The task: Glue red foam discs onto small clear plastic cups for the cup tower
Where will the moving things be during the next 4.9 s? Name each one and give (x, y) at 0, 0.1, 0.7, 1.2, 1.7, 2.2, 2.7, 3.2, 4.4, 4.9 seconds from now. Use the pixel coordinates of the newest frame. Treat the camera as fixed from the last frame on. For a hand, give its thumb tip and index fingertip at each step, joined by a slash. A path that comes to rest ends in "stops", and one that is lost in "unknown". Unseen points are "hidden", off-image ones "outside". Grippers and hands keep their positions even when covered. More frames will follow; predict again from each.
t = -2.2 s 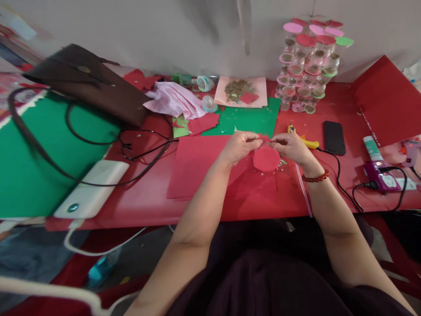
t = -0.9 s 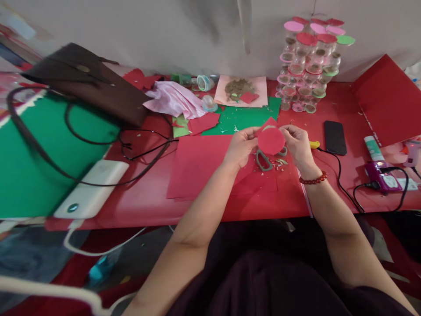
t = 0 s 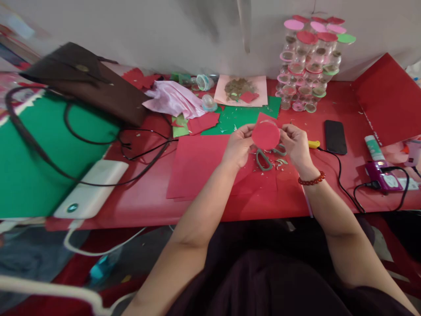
clear plastic cup piece with red foam ends: (266, 134) (269, 136) (268, 136) (272, 143) (276, 142) (273, 142) (271, 142) (276, 138) (277, 135) (273, 137)
left hand: (264, 133)/(259, 127) (260, 133)/(258, 126) (268, 133)/(263, 130) (264, 134)/(263, 137) (265, 134)/(263, 139) (265, 132)/(261, 140) (263, 128)/(263, 135) (266, 131)/(262, 141) (274, 136)/(271, 141) (274, 137)/(267, 137)
right hand: (274, 128)/(278, 136) (273, 129)/(277, 136) (278, 124)/(277, 134) (272, 136)/(276, 142) (270, 136)/(277, 141) (273, 134)/(275, 139) (274, 130)/(279, 140) (277, 133)/(280, 139) (278, 124)/(283, 134) (278, 126)/(281, 138)

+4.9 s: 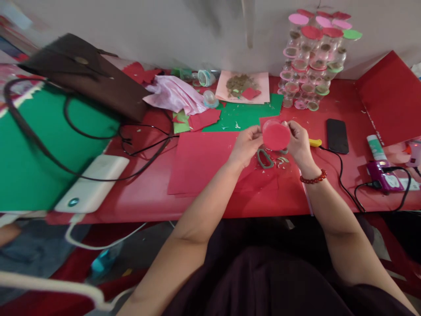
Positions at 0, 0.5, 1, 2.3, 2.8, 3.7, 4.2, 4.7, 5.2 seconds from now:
clear plastic cup piece with red foam ends: (275, 134) (271, 132) (272, 133) (273, 137) (273, 136) (270, 140) (268, 141) (268, 138) (268, 137)
left hand: (276, 135)/(269, 135) (273, 134)/(267, 135) (272, 132)/(266, 133) (271, 135)/(264, 137) (270, 132)/(265, 133) (264, 123)/(263, 133) (262, 119)/(259, 132) (274, 132)/(267, 127) (273, 132)/(266, 126)
right hand: (280, 123)/(283, 136) (279, 125)/(282, 135) (279, 124)/(280, 131) (279, 127)/(281, 136) (277, 126)/(279, 134) (271, 128)/(277, 138) (274, 126)/(277, 137) (283, 124)/(278, 126) (284, 123)/(281, 128)

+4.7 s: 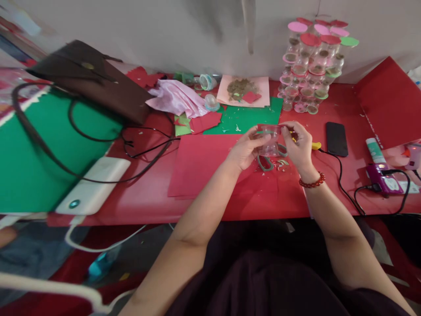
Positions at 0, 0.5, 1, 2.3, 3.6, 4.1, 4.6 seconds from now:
clear plastic cup piece with red foam ends: (268, 140) (268, 140) (266, 137) (269, 138) (262, 132) (260, 133) (263, 138)
left hand: (274, 135)/(267, 130) (273, 135)/(267, 130) (267, 138)/(261, 118) (271, 143)/(272, 119) (259, 125)/(262, 123) (256, 124)/(269, 129) (259, 127)/(267, 132)
right hand: (283, 127)/(278, 130) (284, 126)/(281, 131) (286, 127)/(280, 127) (278, 129)/(276, 134) (290, 122)/(284, 129) (281, 128)/(281, 127) (283, 126)/(281, 132)

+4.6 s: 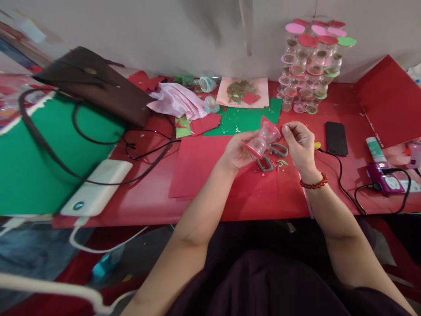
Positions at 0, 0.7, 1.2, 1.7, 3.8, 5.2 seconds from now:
clear plastic cup piece with red foam ends: (262, 139) (261, 143) (264, 146) (266, 147) (217, 123) (215, 120)
left hand: (258, 128)/(266, 133) (267, 150)/(270, 124) (274, 149)/(271, 132) (278, 146)/(272, 140) (212, 115)/(213, 119) (210, 114)/(209, 118)
right hand: (282, 126)/(280, 132) (275, 133)/(273, 139) (273, 133)/(270, 139) (275, 131)/(272, 137) (259, 87)/(256, 90) unknown

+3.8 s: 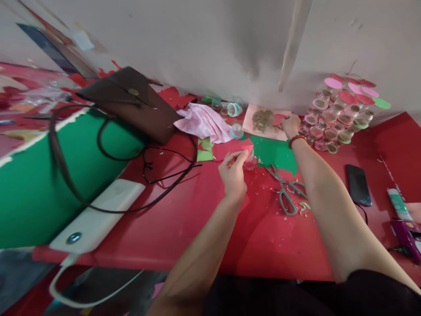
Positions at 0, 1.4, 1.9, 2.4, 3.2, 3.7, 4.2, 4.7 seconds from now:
clear plastic cup piece with red foam ends: (249, 159) (249, 157) (248, 157) (250, 158) (249, 158) (254, 161) (255, 162) (256, 163)
small red paper scrap: (279, 119) hidden hidden (270, 117) (276, 128) (271, 164) stops
left hand: (246, 152)/(246, 155) (245, 151)/(243, 154) (244, 152)/(243, 155) (245, 152)/(245, 155) (249, 152)/(247, 154) (254, 153)/(254, 156) (256, 155)/(258, 158) (258, 156)/(262, 159)

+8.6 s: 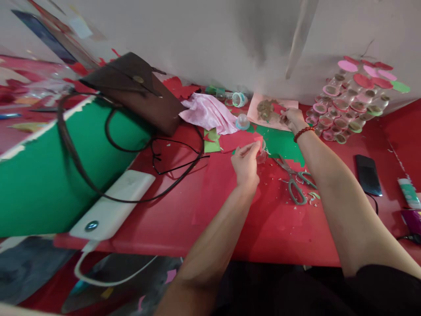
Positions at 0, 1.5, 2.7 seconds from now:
clear plastic cup piece with red foam ends: (260, 151) (263, 153) (271, 155)
small red paper scrap: (278, 108) (277, 146) (287, 123)
left hand: (258, 142)/(258, 144) (265, 145)/(268, 147) (274, 145)/(270, 147)
right hand: (280, 112)/(285, 109) (279, 141)/(284, 143) (292, 151)/(291, 149)

